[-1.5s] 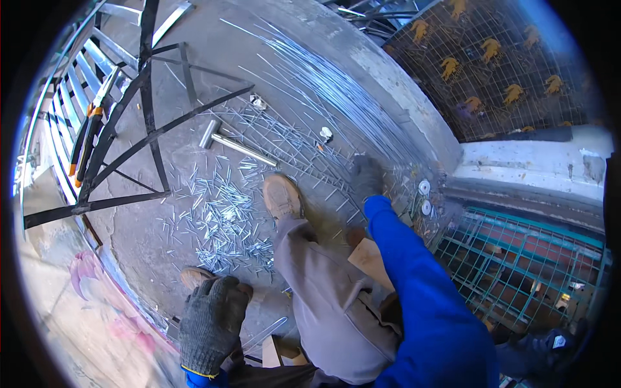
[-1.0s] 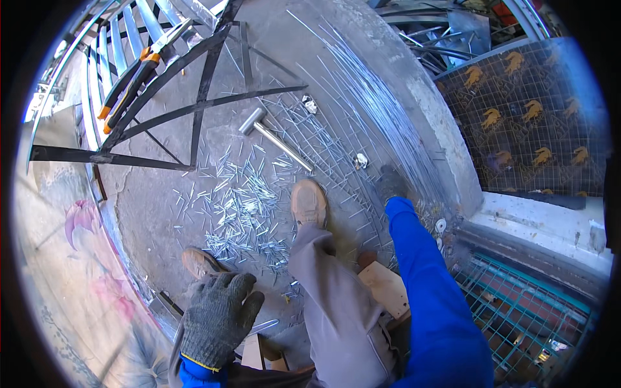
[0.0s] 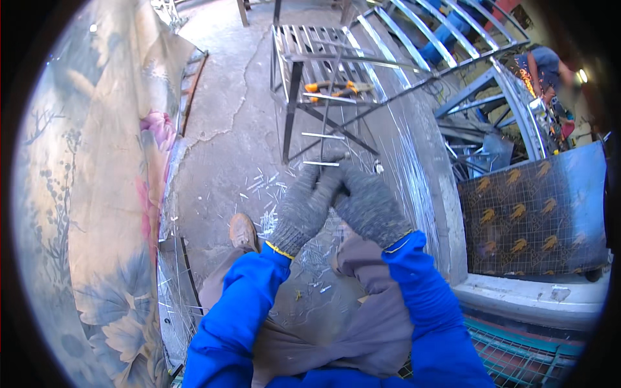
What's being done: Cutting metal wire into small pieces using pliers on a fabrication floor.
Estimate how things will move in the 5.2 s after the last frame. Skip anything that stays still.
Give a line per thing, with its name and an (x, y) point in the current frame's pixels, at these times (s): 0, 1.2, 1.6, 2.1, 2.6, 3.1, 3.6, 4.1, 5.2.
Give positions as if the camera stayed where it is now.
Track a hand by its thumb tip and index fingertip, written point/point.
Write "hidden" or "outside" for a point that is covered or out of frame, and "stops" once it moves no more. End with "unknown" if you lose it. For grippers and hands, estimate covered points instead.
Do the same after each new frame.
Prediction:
pliers with orange and black handles: (338, 90) (345, 90) (325, 99) (307, 132) (283, 122) (280, 132) (297, 137) (303, 141) (346, 152)
wire strip with short crosspieces: (325, 121) (363, 111) (374, 104) (351, 122) (312, 132) (307, 133) (307, 141) (310, 138) (370, 129)
left hand: (338, 176)/(336, 159) (341, 116)/(332, 81) (319, 118)/(318, 101) (315, 160)/(319, 145) (289, 148)/(293, 132) (291, 144)/(295, 126) (312, 156)/(311, 139) (315, 147)/(318, 150) (353, 162)/(357, 150)
right hand: (333, 189)/(336, 174) (360, 148)/(360, 142) (374, 143)/(372, 134) (367, 149)/(370, 137) (328, 159)/(325, 145) (319, 164)/(323, 150) (324, 169)/(324, 165) (336, 164)/(336, 148) (391, 161)/(389, 146)

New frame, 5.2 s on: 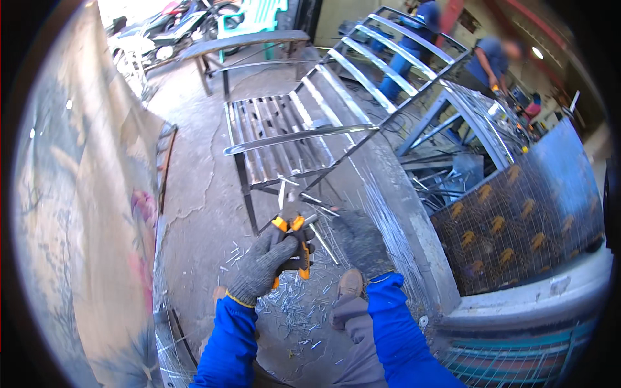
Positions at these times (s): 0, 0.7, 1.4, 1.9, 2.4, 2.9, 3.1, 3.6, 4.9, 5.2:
pliers with orange and black handles: (289, 231) (275, 231) (261, 242) (295, 255) (312, 260) (308, 257) (310, 258) (311, 260) (307, 261) (307, 267)
wire strip with short crosspieces: (312, 201) (304, 199) (303, 207) (313, 207) (330, 207) (331, 204) (337, 208) (333, 211) (331, 214) (327, 219)
left hand: (292, 242)/(300, 226) (276, 245)/(285, 231) (266, 253)/(279, 244) (305, 280)/(308, 265) (318, 284)/(326, 270) (314, 276)/(325, 260) (306, 287)/(319, 260) (306, 289)/(321, 262) (311, 289)/(320, 272) (315, 288)/(321, 279)
right hand: (337, 226)/(334, 213) (324, 228)/(321, 218) (324, 231)/(323, 219) (314, 226)/(315, 213) (331, 224)/(332, 214) (346, 207)/(338, 230) (343, 215)/(339, 220) (342, 215)/(337, 230) (342, 212)/(337, 238) (339, 215)/(336, 235)

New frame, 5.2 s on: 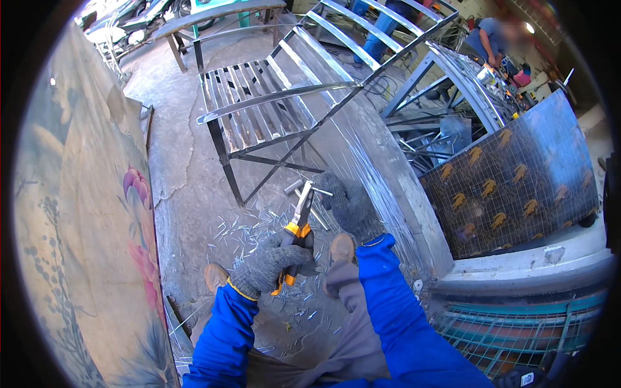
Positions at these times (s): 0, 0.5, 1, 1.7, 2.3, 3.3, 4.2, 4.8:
pliers with orange and black handles: (296, 234) (298, 232) (300, 240) (302, 241) (304, 243) (303, 239) (285, 228) (288, 233)
wire strip with short crosspieces: (314, 180) (320, 178) (317, 184) (317, 180) (325, 178) (314, 173) (295, 173) (296, 172)
left hand: (306, 256)/(312, 245) (309, 253)/(309, 247) (311, 259)/(313, 256) (310, 261)/(316, 253) (313, 255)/(320, 251) (313, 258)/(314, 251) (298, 246)/(299, 239) (302, 249)/(308, 245)
right hand: (327, 175)/(325, 198) (326, 179)/(321, 197) (325, 183)/(325, 199) (328, 185)/(324, 194) (326, 177)/(312, 172) (323, 172)/(309, 174) (302, 195)/(298, 184) (316, 190)/(309, 191)

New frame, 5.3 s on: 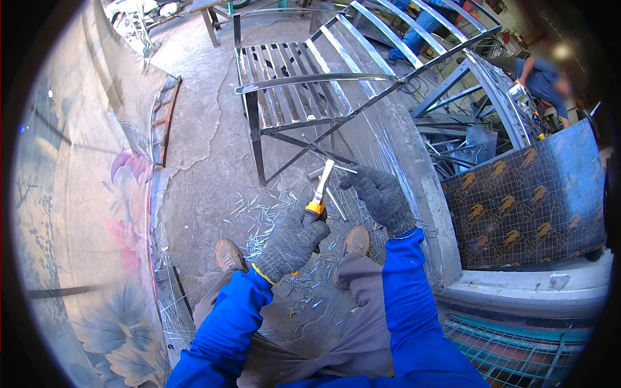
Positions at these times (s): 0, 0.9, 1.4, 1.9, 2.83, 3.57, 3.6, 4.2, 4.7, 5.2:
pliers with orange and black handles: (314, 212) (332, 226) (330, 226) (331, 225) (319, 221) (321, 214) (321, 213) (321, 220) (337, 225) (336, 228)
wire strip with short crosspieces: (332, 159) (360, 147) (336, 150) (335, 150) (325, 153) (334, 150) (333, 150) (316, 152) (373, 153) (350, 137)
left hand: (326, 231)/(324, 224) (337, 244)/(346, 228) (334, 247)/(343, 236) (333, 248)/(338, 240) (330, 242)/(330, 234) (327, 230)/(322, 222) (327, 229)/(322, 220) (336, 239)/(333, 233) (343, 244)/(357, 237) (340, 248)/(350, 229)
right hand: (354, 177)/(345, 181) (383, 157)/(352, 156) (359, 167)/(342, 165) (358, 167)/(341, 165) (347, 190)/(340, 182) (350, 180)/(345, 179) (350, 180)/(345, 178) (352, 173)/(346, 171) (374, 152)/(347, 158) (361, 162)/(346, 157)

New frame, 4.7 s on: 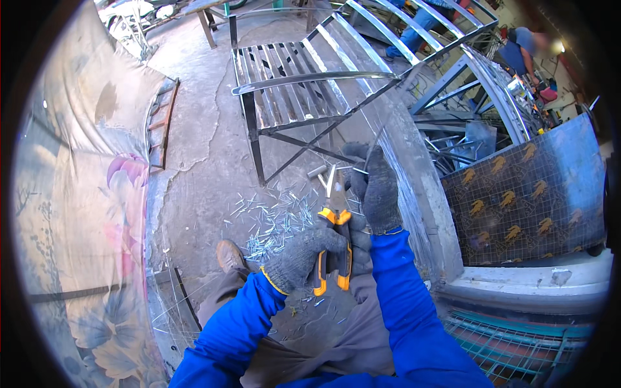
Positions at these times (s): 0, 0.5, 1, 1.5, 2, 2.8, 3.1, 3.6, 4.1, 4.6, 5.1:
pliers with orange and black handles: (335, 224) (334, 227) (323, 220) (327, 219) (326, 216) (328, 223) (328, 212) (325, 220) (330, 226) (332, 225) (327, 223)
wire strip with short crosspieces: (371, 150) (346, 135) (336, 133) (293, 139) (330, 125) (304, 141) (314, 127) (377, 89) (308, 107) (309, 117) (311, 114)
left hand: (341, 242)/(356, 235) (339, 246)/(349, 227) (336, 236)/(336, 230) (338, 234)/(337, 230) (337, 236)/(333, 231) (339, 244)/(346, 237) (335, 223)/(338, 220) (334, 235)/(338, 220) (340, 245)/(346, 231) (342, 243)/(347, 233) (338, 239)/(339, 232)
right hand: (371, 149)/(344, 156) (358, 160)/(343, 154) (372, 156)/(355, 150) (354, 175)/(345, 176) (357, 176)/(346, 175) (355, 169)/(345, 167) (347, 165)/(341, 161) (374, 151)/(353, 153) (354, 162)/(339, 156) (353, 164)/(338, 162) (361, 159)/(347, 153)

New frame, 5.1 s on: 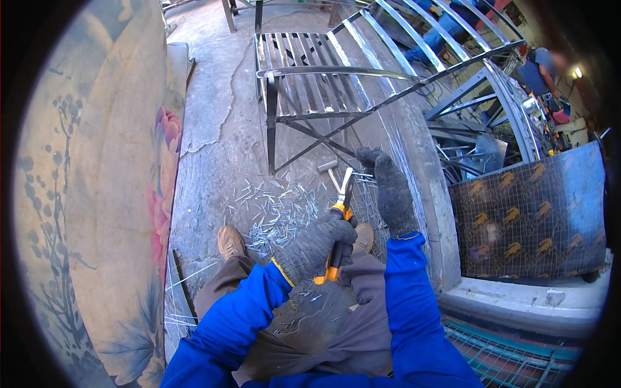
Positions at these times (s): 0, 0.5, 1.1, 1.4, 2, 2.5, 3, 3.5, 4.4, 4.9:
pliers with orange and black handles: (340, 219) (328, 213) (327, 208) (328, 208) (320, 203) (329, 216) (343, 224) (342, 223) (329, 210) (333, 214)
wire strip with short crosspieces: (335, 109) (364, 101) (314, 110) (288, 98) (308, 105) (361, 94) (352, 90) (282, 95) (305, 89) (299, 93)
left hand: (349, 237)/(350, 230) (344, 217)/(346, 220) (338, 221)/(346, 222) (330, 228)/(335, 216) (332, 221)/(328, 216) (333, 232)/(344, 216) (350, 239)/(368, 222) (350, 241)/(360, 226) (341, 227)/(340, 221) (341, 236)/(339, 227)
right hand: (381, 159)/(366, 152) (389, 158)/(384, 144) (360, 178)/(360, 164) (360, 176)/(360, 161) (362, 174)/(363, 160) (399, 156)/(373, 155) (391, 155)/(367, 153) (373, 163)/(357, 156) (384, 163)/(367, 164) (376, 171)/(361, 176)

